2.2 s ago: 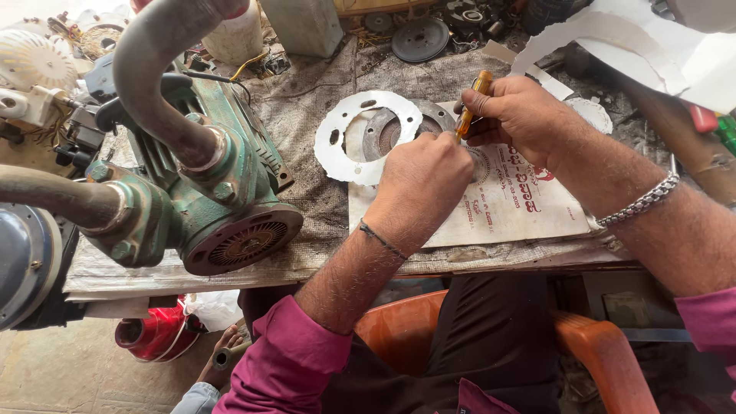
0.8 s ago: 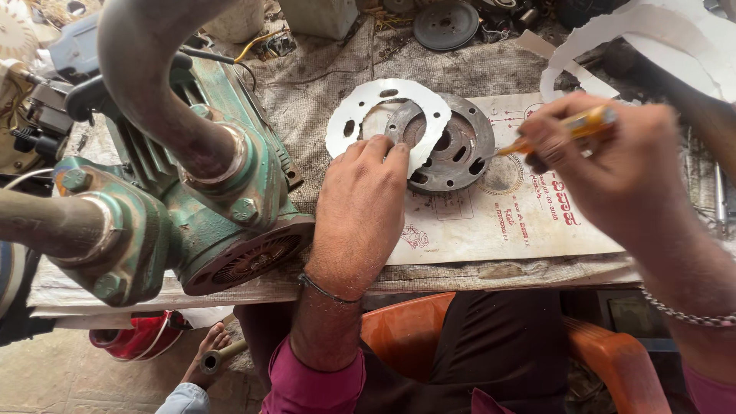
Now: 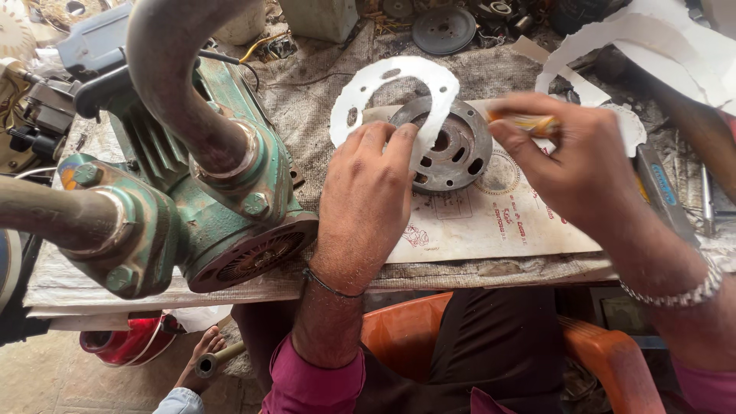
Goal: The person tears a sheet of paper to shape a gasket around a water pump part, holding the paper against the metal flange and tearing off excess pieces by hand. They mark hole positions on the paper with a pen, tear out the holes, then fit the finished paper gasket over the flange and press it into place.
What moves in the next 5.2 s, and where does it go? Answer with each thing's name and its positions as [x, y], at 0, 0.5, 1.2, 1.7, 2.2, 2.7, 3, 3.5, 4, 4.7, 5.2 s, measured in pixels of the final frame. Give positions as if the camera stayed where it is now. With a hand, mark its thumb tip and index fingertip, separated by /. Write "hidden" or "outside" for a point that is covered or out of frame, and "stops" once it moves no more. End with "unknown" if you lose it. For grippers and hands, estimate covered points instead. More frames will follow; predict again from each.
white paper ring gasket: [394, 110] [450, 100] [335, 87] [332, 86] [354, 112] [353, 116] [352, 115] [349, 90] [386, 71] [514, 115] [493, 152]
small amber-handled screwdriver: [526, 124] [582, 137] stops
left hand: [403, 171]/[410, 127] [426, 171]/[447, 133] [470, 191]/[441, 116] [447, 177]/[395, 137] [457, 177]/[395, 132] [454, 172]/[383, 139] [452, 167]/[380, 148] [458, 160]/[381, 131] [495, 173]/[422, 120] [505, 203]/[476, 165] [510, 162]/[521, 151]
right hand: [500, 132]/[498, 116] [548, 148]/[564, 102] [581, 135]/[591, 93] [588, 152]/[599, 107] [588, 168]/[602, 114] [585, 178]/[598, 123] [580, 180]/[592, 124] [579, 182]/[594, 124] [564, 181]/[576, 124] [594, 149]/[637, 79] [597, 181]/[620, 81]

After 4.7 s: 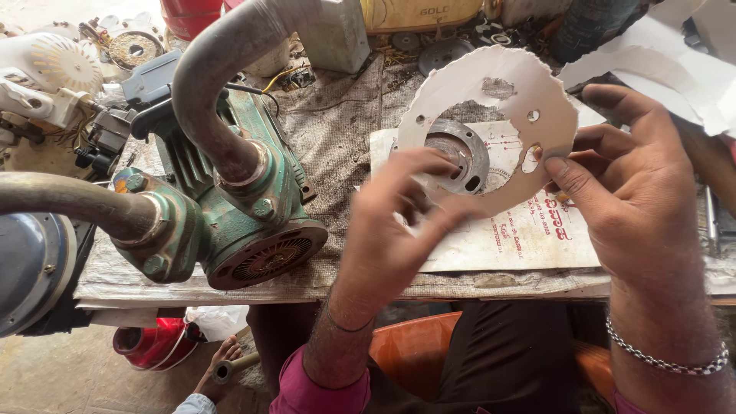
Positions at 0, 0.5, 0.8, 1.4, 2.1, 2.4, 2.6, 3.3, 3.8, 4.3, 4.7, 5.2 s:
white paper ring gasket: [488, 132] [472, 166] [489, 144] [488, 108] [487, 164] [488, 159] [471, 233] [436, 258] [436, 261] [424, 254] [425, 261] [420, 255]
left hand: [467, 211]/[448, 177] [475, 174]/[489, 165] [460, 168]/[478, 154] [440, 172]/[451, 152] [479, 228]/[469, 201] [342, 190]/[338, 174] [459, 208]/[462, 168] [500, 221]/[500, 216] [504, 223]/[500, 221] [492, 220]/[494, 223] [486, 224]/[489, 227] [486, 214]/[493, 219]
right hand: [557, 163]/[594, 98] [556, 191]/[573, 100] [570, 174]/[601, 91] [554, 136]/[614, 65] [589, 153]/[601, 138] [610, 153]/[599, 149] [581, 182]/[563, 171] [521, 217]/[511, 202] [519, 218]/[539, 175] [522, 207]/[561, 174] [517, 213]/[552, 180] [511, 210]/[550, 182]

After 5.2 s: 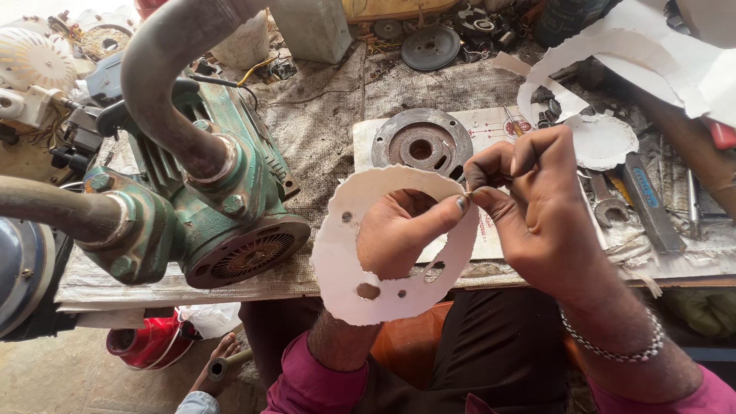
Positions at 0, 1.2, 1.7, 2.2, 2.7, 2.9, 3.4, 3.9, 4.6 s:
left hand: [457, 202]/[465, 207] [455, 203]/[466, 205] [454, 200]/[464, 203] [451, 197]/[458, 201] [454, 201]/[464, 200] [450, 202]/[458, 200] [446, 195]/[458, 199] [442, 197]/[453, 193] [448, 191]/[455, 189]
right hand: [483, 198]/[518, 169] [480, 196]/[504, 165] [487, 188]/[516, 160] [475, 195]/[504, 172] [480, 195]/[507, 167] [480, 195]/[511, 165] [481, 193]/[512, 168] [470, 193]/[497, 174] [482, 190]/[509, 167]

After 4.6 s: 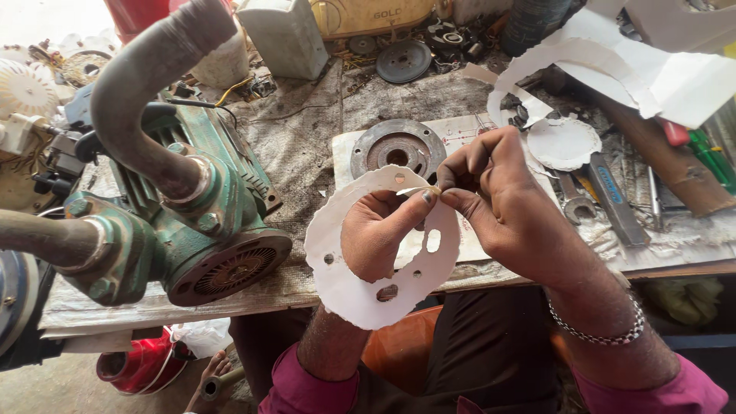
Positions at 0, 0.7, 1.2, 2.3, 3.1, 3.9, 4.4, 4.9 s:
thin torn white paper strip: [412, 191] [418, 193] [418, 201] [420, 218] [394, 203] [419, 240] [414, 243] [413, 238]
left hand: [422, 198]/[429, 195] [431, 206]/[436, 199] [434, 208]/[443, 210] [433, 207]/[438, 207] [428, 207]/[436, 207] [433, 216]/[441, 212] [436, 210]/[443, 218] [437, 204]/[444, 213]

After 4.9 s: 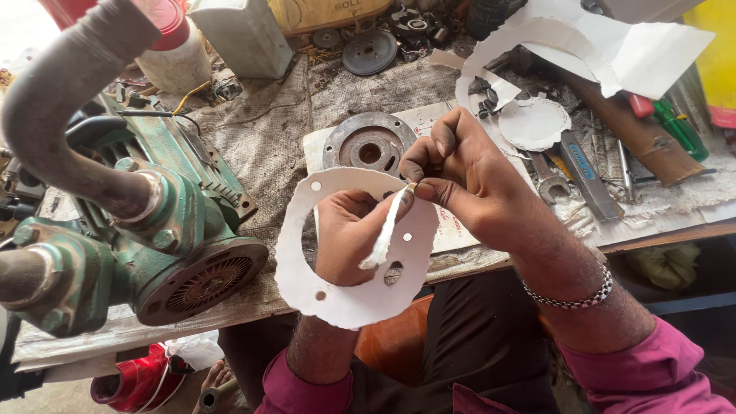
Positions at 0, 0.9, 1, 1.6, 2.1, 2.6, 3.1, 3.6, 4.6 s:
white paper ring gasket: [357, 247] [354, 249] [355, 249] [361, 253] [360, 254] [357, 253] [357, 254] [352, 242] [348, 234]
thin torn white paper strip: [386, 230] [384, 234] [371, 220] [369, 225] [369, 225] [371, 229] [373, 234] [382, 236] [423, 179]
left hand: [407, 194]/[415, 202] [399, 194]/[408, 201] [400, 195]/[408, 201] [399, 204]/[408, 209] [401, 206]/[409, 212] [403, 204]/[408, 208] [404, 200]/[408, 209] [404, 194]/[406, 197] [381, 184]/[389, 186]
right hand: [426, 188]/[441, 154] [428, 183]/[446, 155] [426, 185]/[445, 156] [426, 183]/[440, 156] [425, 186]/[440, 155] [422, 184]/[441, 152] [421, 185]/[441, 152] [419, 184]/[440, 152] [454, 162]/[483, 137]

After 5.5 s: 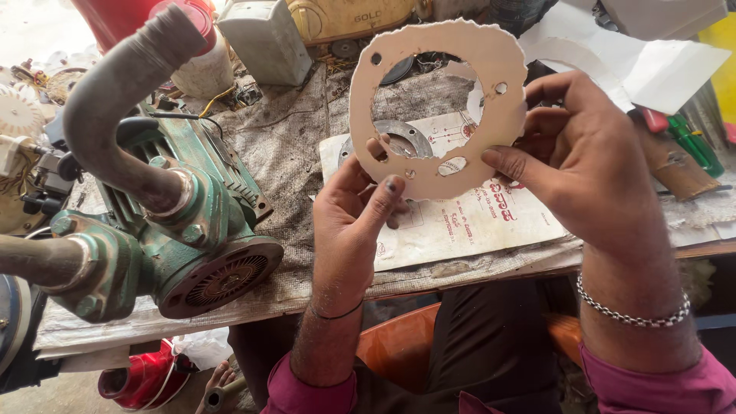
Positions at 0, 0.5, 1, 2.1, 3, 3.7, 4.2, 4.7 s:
white paper ring gasket: [437, 108] [415, 107] [418, 108] [400, 248] [411, 236] [391, 103] [384, 107] [375, 111]
left hand: [395, 183]/[387, 140] [386, 188]/[370, 142] [387, 191]/[376, 143] [445, 213]/[442, 194] [421, 223]/[425, 199] [372, 175]/[390, 183] [369, 180]/[384, 190] [361, 184]/[375, 200]
right hand: [493, 155]/[515, 101] [497, 142]/[519, 90] [500, 135]/[547, 83] [459, 188]/[491, 137] [453, 227]/[437, 159] [459, 167]/[506, 81] outside outside

